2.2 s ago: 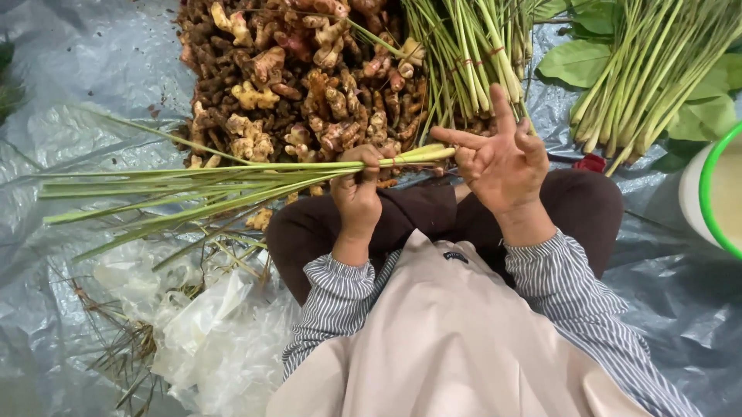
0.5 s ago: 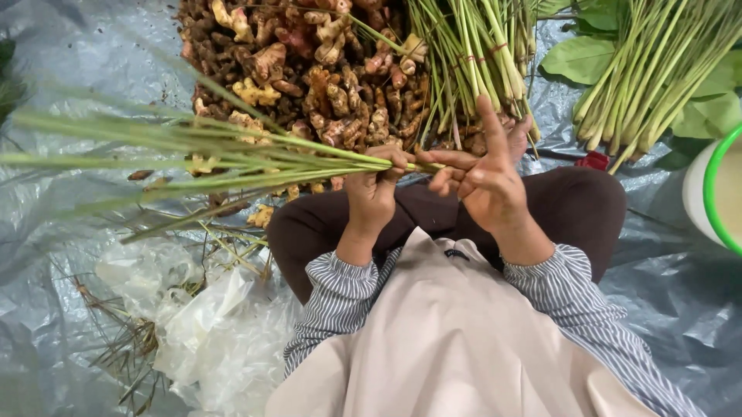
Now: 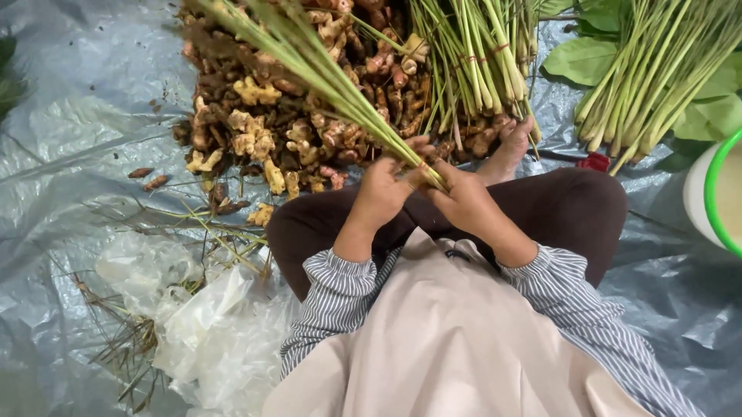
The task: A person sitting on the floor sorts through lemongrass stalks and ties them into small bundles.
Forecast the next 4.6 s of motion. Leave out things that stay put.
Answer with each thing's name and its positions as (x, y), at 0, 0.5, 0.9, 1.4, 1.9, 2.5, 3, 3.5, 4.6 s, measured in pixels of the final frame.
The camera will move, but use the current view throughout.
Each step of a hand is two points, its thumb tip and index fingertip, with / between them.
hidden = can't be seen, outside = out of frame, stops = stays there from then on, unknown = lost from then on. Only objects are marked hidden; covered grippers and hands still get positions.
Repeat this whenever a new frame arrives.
small lemongrass bundle: (330, 83) (360, 83) (388, 79) (413, 74) (397, 73) (391, 71) (384, 61) (487, 12) (490, 18)
red rubber band: hidden (416, 161) (422, 157) (432, 154) (419, 136) (414, 135) hidden hidden (499, 49)
left hand: (431, 170)/(427, 144) (403, 144)/(396, 127) (426, 160)/(428, 154) (445, 162)/(430, 112) (418, 137)/(393, 102) (420, 133)/(428, 130) (416, 131)/(399, 103) (395, 149)/(399, 127) (401, 162)/(407, 145)
right hand: (424, 195)/(425, 181) (418, 192)/(422, 190) (417, 195)/(431, 193) (421, 193)/(435, 192) (413, 179)/(431, 181) (420, 181)/(423, 184) (419, 176)/(424, 173) (490, 62)/(497, 47) (669, 129)/(675, 130)

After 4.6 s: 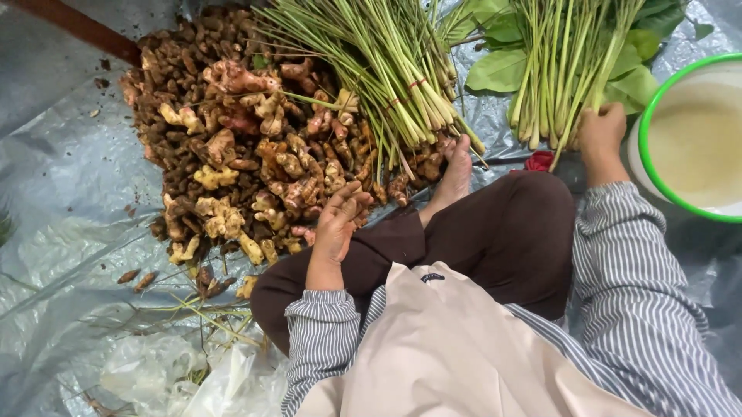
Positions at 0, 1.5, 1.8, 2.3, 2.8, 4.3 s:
small lemongrass bundle: (612, 52) (291, 115) (312, 107) (315, 116) (262, 156) (237, 213)
left hand: (352, 201)/(357, 184) (355, 169)/(367, 166) (369, 179)/(377, 172) (366, 174)/(371, 167) (376, 185)/(377, 181) (296, 191)/(304, 192)
right hand: (592, 112)/(599, 112) (427, 182)/(400, 182) (428, 163)/(390, 166) (423, 172)/(388, 174) (418, 161)/(389, 161) (386, 184)/(390, 174)

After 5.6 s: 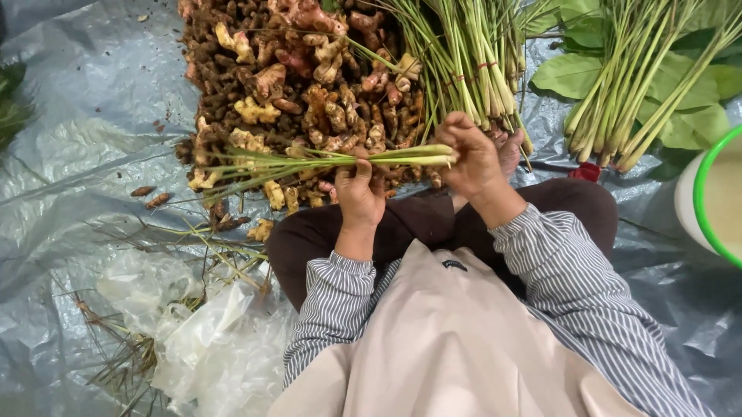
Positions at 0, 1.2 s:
right hand: (451, 128)/(450, 117) (471, 163)/(450, 135)

